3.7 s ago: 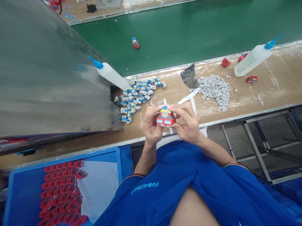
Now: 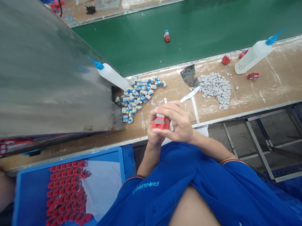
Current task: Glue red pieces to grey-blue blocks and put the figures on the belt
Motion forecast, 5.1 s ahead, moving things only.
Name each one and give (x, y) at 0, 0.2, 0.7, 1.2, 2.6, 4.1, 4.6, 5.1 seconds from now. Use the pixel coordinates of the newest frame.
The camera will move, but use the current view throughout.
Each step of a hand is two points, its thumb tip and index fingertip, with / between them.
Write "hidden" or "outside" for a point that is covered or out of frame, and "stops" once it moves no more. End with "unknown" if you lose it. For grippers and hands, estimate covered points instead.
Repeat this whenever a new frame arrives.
red toy figure with grey-blue block: (161, 122) (163, 121) (167, 116) (170, 116) (157, 57) (180, 32) stops
left hand: (160, 123)/(168, 112) (159, 129)/(162, 113) (165, 122)/(165, 111) (167, 125)/(166, 112) (158, 56)/(158, 51) unknown
right hand: (151, 134)/(152, 114) (153, 133)/(153, 115) (158, 125)/(157, 109) (161, 127)/(158, 111) (207, 100)/(206, 97) (208, 101)/(210, 108) stops

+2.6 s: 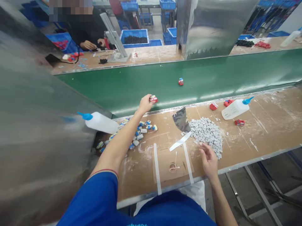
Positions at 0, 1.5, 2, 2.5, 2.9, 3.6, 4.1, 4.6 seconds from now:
red toy figure with grey-blue block: (153, 99) (174, 80) (174, 80) (174, 80) (174, 80) (174, 80) hidden hidden
red toy piece with windows: hidden hidden hidden hidden outside (165, 202) (163, 194) (165, 186)
right hand: (201, 149)/(200, 144) (202, 149)/(205, 157) (202, 150)/(205, 153) (200, 150)/(204, 154) (204, 154)/(205, 157) (170, 204)/(168, 188) (169, 197)/(167, 185) (169, 192)/(171, 182)

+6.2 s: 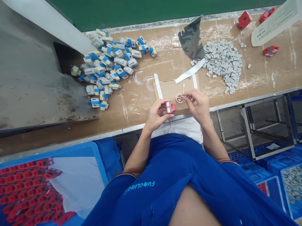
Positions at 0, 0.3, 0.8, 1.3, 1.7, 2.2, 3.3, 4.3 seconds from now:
thin glue applicator stick: (184, 97) (184, 95) (184, 97) (187, 95) (187, 96) (182, 105) (186, 99) (186, 97)
right hand: (184, 97)/(180, 98) (185, 95)/(183, 95) (181, 96)/(184, 99) (192, 92)/(194, 95) (194, 93)/(196, 95) (184, 105)/(184, 105) (191, 100)/(190, 100) (217, 75)/(216, 78)

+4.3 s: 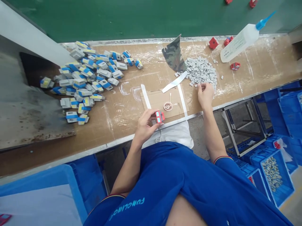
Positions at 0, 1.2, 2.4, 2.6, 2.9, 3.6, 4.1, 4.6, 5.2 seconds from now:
red toy piece with windows: (159, 117) (163, 119) (165, 121) (164, 123) (161, 124) (162, 121) (163, 124) (149, 117) (148, 116)
small grey plastic tile: hidden (167, 117) (170, 121) (168, 123) hidden hidden hidden hidden hidden
left hand: (164, 124)/(160, 111) (165, 123)/(162, 111) (166, 126)/(167, 111) (165, 132)/(165, 115) (164, 131)/(163, 117) (165, 130)/(165, 116) (164, 130)/(167, 117) (151, 124)/(151, 111) (150, 124)/(151, 110)
right hand: (198, 84)/(198, 87) (166, 118)/(169, 116) (168, 121)/(170, 122) (165, 125)/(168, 125) (163, 129)/(168, 130) (165, 126)/(169, 131) (168, 123)/(174, 133) (156, 121)/(156, 126) (153, 121)/(157, 126)

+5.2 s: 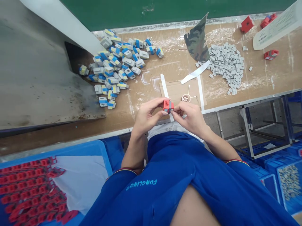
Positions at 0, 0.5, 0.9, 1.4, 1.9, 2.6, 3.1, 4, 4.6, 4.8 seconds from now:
red toy piece with windows: (168, 105) (171, 111) (171, 116) (171, 111) (170, 112) (175, 110) (181, 110) stops
left hand: (170, 113)/(171, 100) (172, 119)/(175, 107) (172, 124)/(176, 111) (174, 121)/(175, 107) (172, 120)/(174, 109) (178, 117)/(179, 107) (183, 116)/(181, 104) stops
right hand: (173, 111)/(176, 116) (173, 116)/(177, 123) (175, 122)/(178, 128) (175, 117)/(176, 122) (172, 118)/(175, 123) (178, 116)/(179, 120) (183, 117)/(184, 111) (191, 96)/(188, 96) (191, 94)/(191, 97) (196, 92)/(196, 96)

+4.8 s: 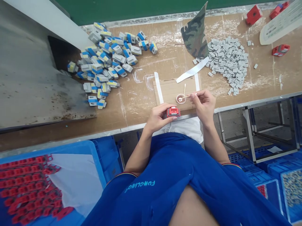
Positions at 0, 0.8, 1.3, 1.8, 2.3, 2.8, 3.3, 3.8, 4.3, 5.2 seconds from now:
red toy piece with windows: (173, 112) (174, 113) (174, 113) (174, 113) (174, 113) (175, 113) (175, 114) (175, 114) (175, 114) (164, 111)
thin glue applicator stick: (188, 97) (184, 107) (183, 109) (183, 108) (182, 108) (183, 109) (183, 110) (185, 111) (184, 112) (185, 98)
left hand: (178, 119)/(177, 108) (179, 119)/(177, 110) (180, 119)/(178, 110) (179, 119)/(178, 110) (179, 118)/(178, 110) (180, 118)/(178, 111) (180, 118)/(177, 111) (181, 119)/(177, 111) (181, 119)/(177, 111) (172, 115)/(167, 109)
right hand: (191, 93)/(192, 97) (186, 106)/(188, 106) (183, 107)/(185, 109) (183, 106)/(184, 109) (182, 106)/(183, 109) (182, 109)/(183, 112) (184, 110)/(185, 113) (185, 111)/(186, 114) (184, 114)/(185, 118) (183, 100)/(187, 90)

